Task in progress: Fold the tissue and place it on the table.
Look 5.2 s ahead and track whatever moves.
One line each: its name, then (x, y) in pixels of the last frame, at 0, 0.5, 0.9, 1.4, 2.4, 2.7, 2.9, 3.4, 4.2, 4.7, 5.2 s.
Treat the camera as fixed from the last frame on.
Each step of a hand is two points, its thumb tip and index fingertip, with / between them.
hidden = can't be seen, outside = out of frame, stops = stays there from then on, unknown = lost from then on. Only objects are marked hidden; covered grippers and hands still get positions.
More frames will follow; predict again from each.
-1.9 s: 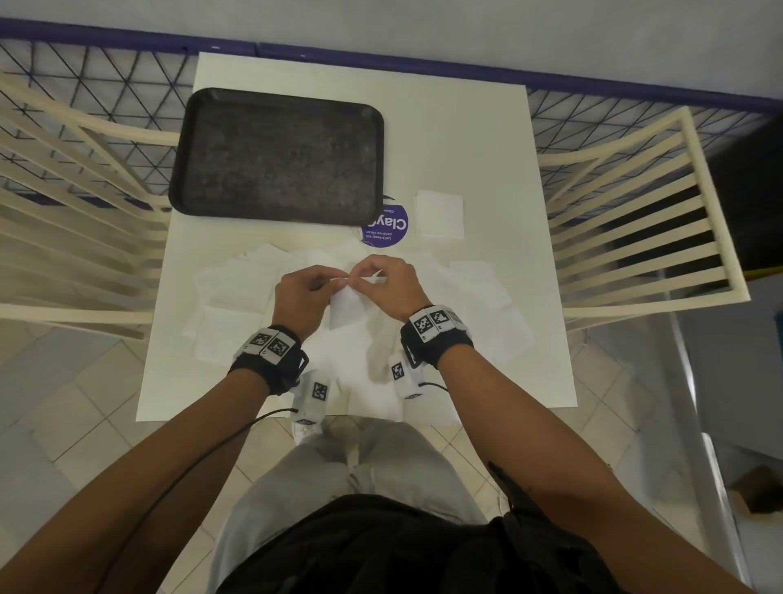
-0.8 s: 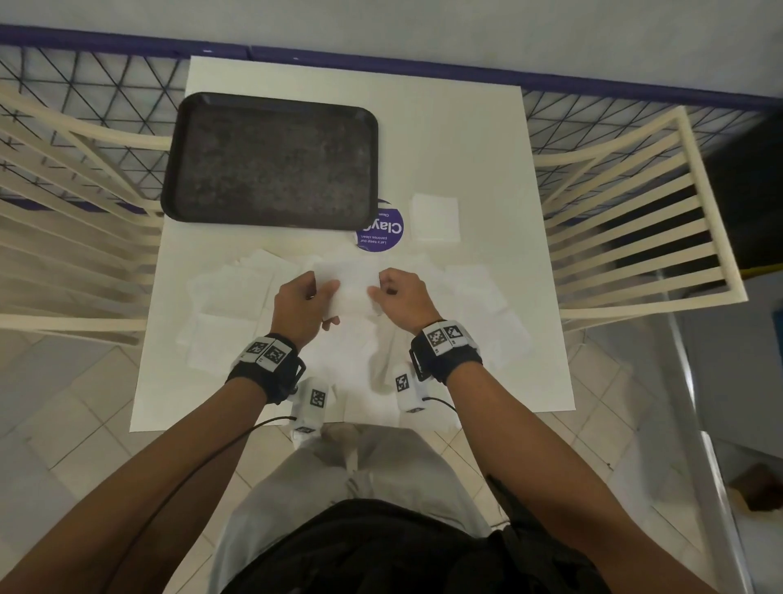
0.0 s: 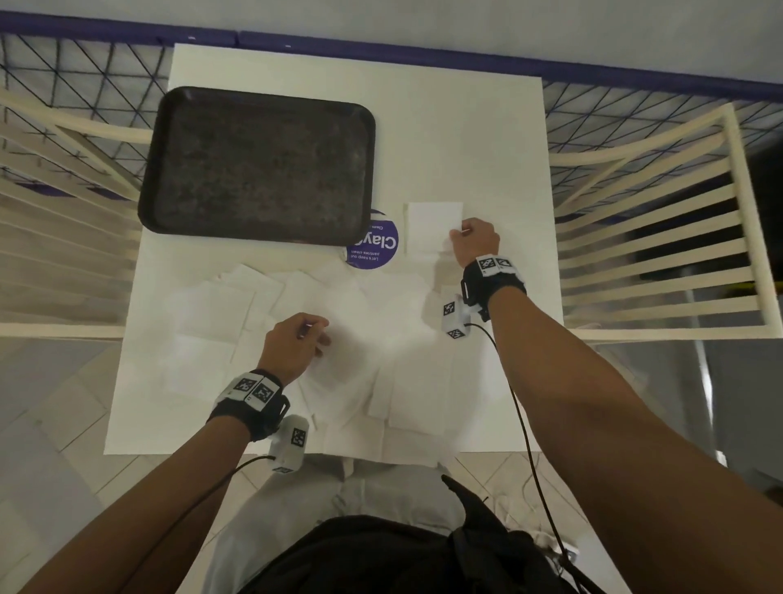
white paper tissue: hidden hidden (342, 333) (327, 334) (329, 308) (328, 333) (329, 333) (322, 335) (321, 322) (327, 308) (420, 227)
left hand: (318, 324)/(326, 325) (326, 334)/(314, 320) (323, 333)/(317, 335) (315, 321)/(295, 295) (294, 310)/(298, 306) (282, 318)/(305, 308) (296, 301)/(303, 300) (307, 305)/(308, 309) (290, 292)/(296, 296) (291, 285)/(299, 287) (316, 320)/(321, 328)
right hand: (457, 234)/(457, 233) (444, 256)/(445, 243) (368, 318)/(364, 316) (342, 319)/(349, 306) (361, 311)/(358, 307) (373, 311)/(346, 309) (362, 306)/(343, 305) (324, 306)/(326, 304) (334, 312)/(344, 319) (352, 311)/(357, 307) (442, 235)/(444, 232)

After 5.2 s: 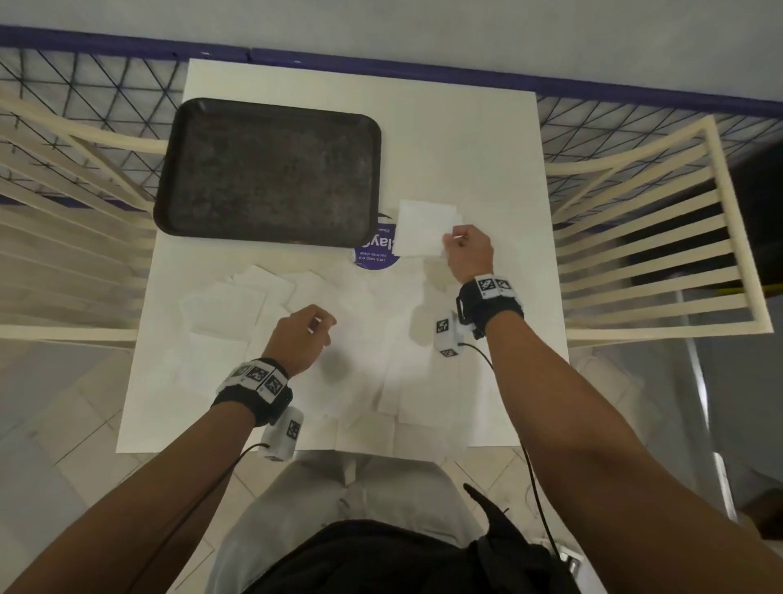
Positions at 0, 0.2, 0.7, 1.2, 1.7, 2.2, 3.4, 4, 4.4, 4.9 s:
white paper tissue: hidden hidden hidden hidden (337, 318) (337, 321) (336, 306) (331, 332) (329, 334) (328, 325)
left hand: (328, 317)/(333, 325) (326, 329)/(325, 331) (330, 327)/(321, 325) (336, 336)/(330, 328) (315, 338)/(320, 332) (319, 311)/(315, 293) (309, 293)/(316, 295) (301, 304)/(318, 302) (319, 301)/(322, 299) (300, 291)/(300, 294)
right hand: (448, 236)/(449, 233) (459, 231)/(460, 229) (456, 238)/(463, 233) (399, 287)/(393, 283) (362, 301)/(367, 299) (369, 289)/(375, 287) (365, 296)/(369, 292) (380, 303)/(355, 299) (333, 299)/(336, 295) (356, 292)/(357, 291)

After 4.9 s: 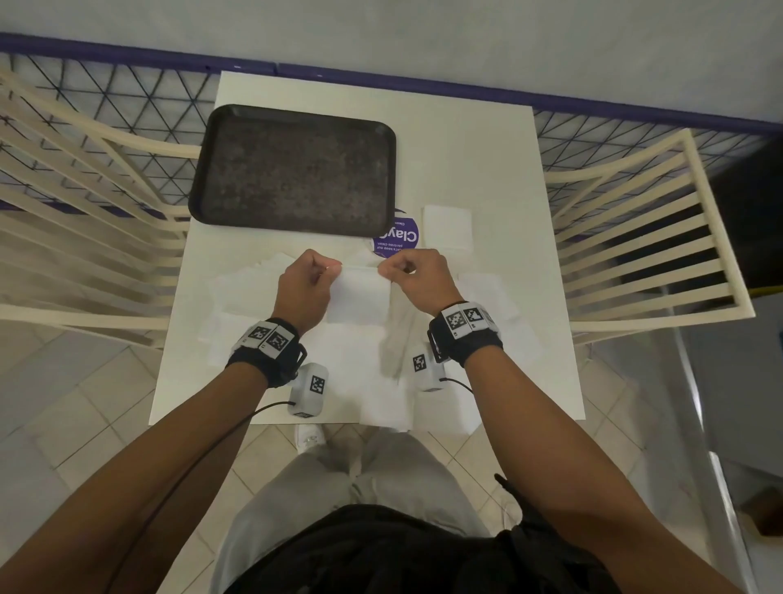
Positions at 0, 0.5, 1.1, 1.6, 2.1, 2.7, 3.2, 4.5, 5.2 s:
white paper tissue: (360, 295) (359, 286) (431, 236) (447, 226) stops
white paper tissue: hidden hidden hidden hidden hidden (340, 363) (332, 370) (342, 321) (340, 312)
left hand: (333, 266)/(333, 269) (326, 258)/(329, 260) (351, 300)/(356, 305) (345, 324)/(351, 325) (343, 318)/(351, 321) (309, 345)/(313, 334) (296, 347)/(301, 336) (322, 301)/(330, 301) (314, 293)/(316, 298)
right hand: (384, 267)/(384, 267) (375, 278)/(388, 287) (454, 235)/(457, 244) (468, 223)/(470, 231) (466, 232)/(468, 219) (358, 329)/(363, 325) (359, 342)/(360, 341) (363, 298)/(362, 293) (365, 288)/(365, 293)

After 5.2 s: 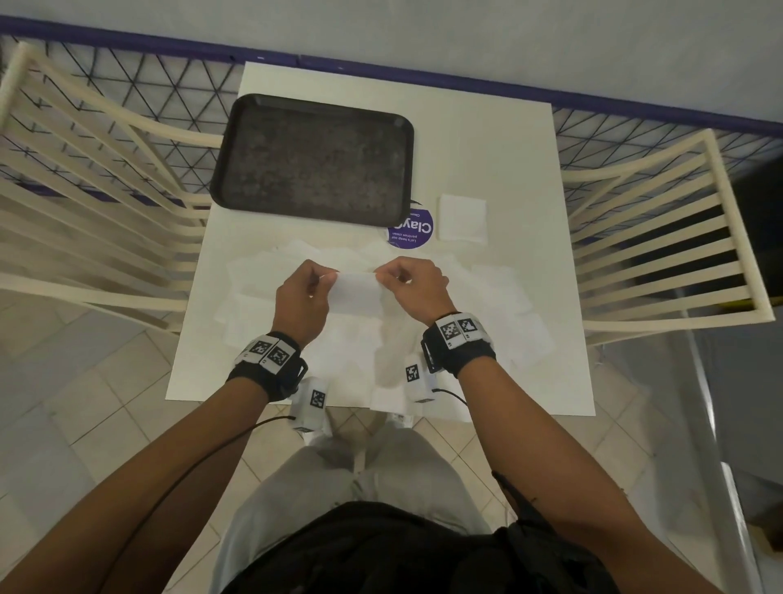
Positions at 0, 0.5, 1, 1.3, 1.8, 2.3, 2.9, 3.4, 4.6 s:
white paper tissue: (355, 295) (360, 295) (390, 269) (448, 217) (462, 218) stops
white paper tissue: (256, 300) (256, 300) (256, 300) (256, 300) (256, 300) (256, 300) (256, 300) (264, 302) (281, 296)
left hand: (330, 276)/(332, 281) (329, 270)/(332, 275) (354, 273)/(357, 276) (361, 301)/(366, 308) (351, 304)/(362, 307) (348, 298)/(357, 301) (271, 317)/(267, 305) (256, 306)/(242, 297) (245, 284)/(245, 283)
right hand: (380, 272)/(380, 277) (379, 273)/(381, 273) (418, 263)/(420, 262) (475, 218)/(475, 218) (483, 215)/(484, 214) (469, 233)/(461, 225) (354, 304)/(344, 302) (337, 315)/(329, 308) (303, 294)/(307, 295)

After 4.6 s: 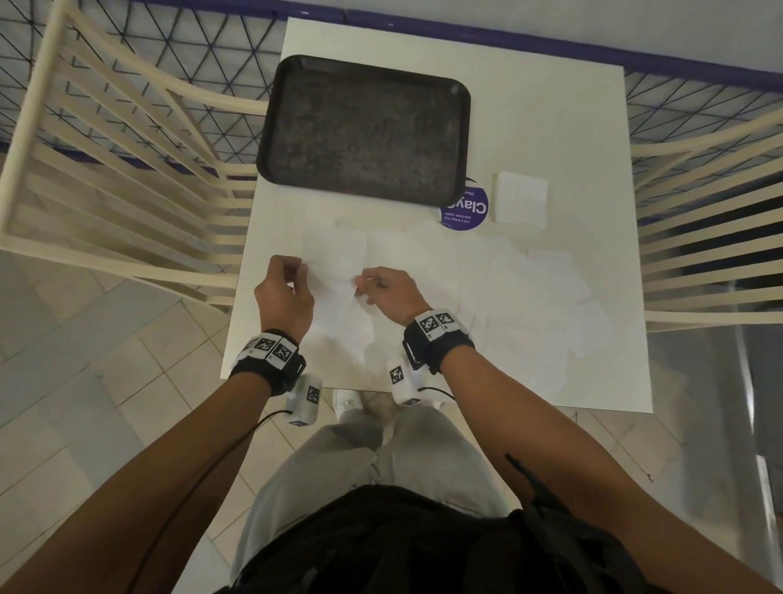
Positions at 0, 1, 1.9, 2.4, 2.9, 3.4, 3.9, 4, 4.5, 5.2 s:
white paper tissue: (334, 279) (365, 280) (371, 281) (370, 284) (380, 279) (388, 263) (504, 201) (519, 196) (521, 198) (527, 199)
left hand: (300, 267)/(299, 266) (341, 265)/(337, 248) (353, 258)/(354, 259) (361, 257)/(363, 262) (352, 249)/(353, 254) (356, 236)/(356, 239) (402, 274)/(409, 280) (406, 276)/(413, 282) (409, 277)/(416, 282) (431, 283)/(437, 284)
right hand: (357, 278)/(359, 279) (386, 267)/(398, 271) (393, 258)/(390, 254) (373, 255)/(376, 258) (408, 247)/(406, 250) (414, 263)/(416, 265) (533, 208)/(530, 209) (545, 203)/(542, 204) (545, 204)/(546, 202) (524, 279)/(518, 270)

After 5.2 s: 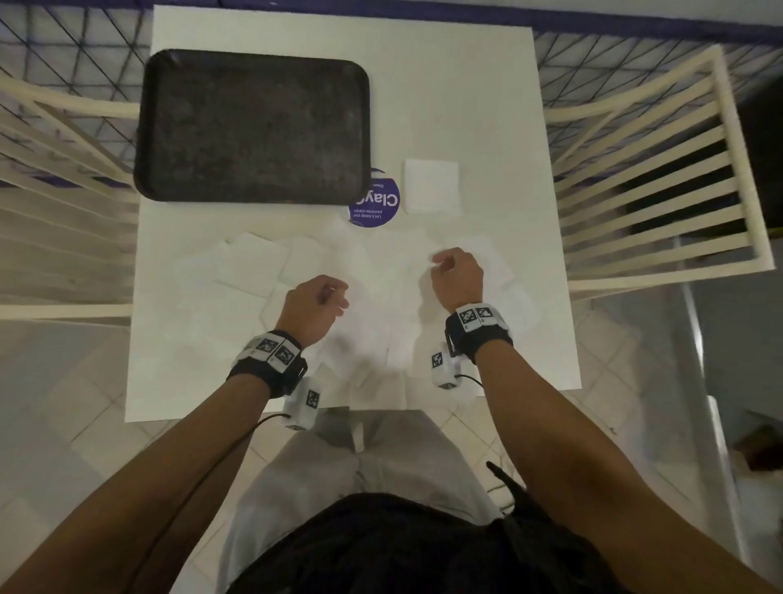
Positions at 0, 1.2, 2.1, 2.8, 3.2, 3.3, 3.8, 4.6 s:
white paper tissue: (416, 300) (411, 292) (389, 298) (387, 295) (393, 296) (394, 290) (426, 234) (429, 186)
left hand: (337, 291)/(345, 291) (394, 294)/(385, 280) (377, 278)/(379, 278) (363, 275)/(361, 283) (364, 267)/(365, 274) (363, 264)/(364, 271) (379, 266)/(383, 269) (382, 300)/(383, 298)
right hand: (440, 271)/(434, 262) (435, 268)/(446, 273) (406, 283)/(407, 278) (413, 277)/(414, 280) (416, 269)/(419, 269) (413, 274)/(420, 273) (455, 235)/(454, 238) (450, 186)/(453, 187)

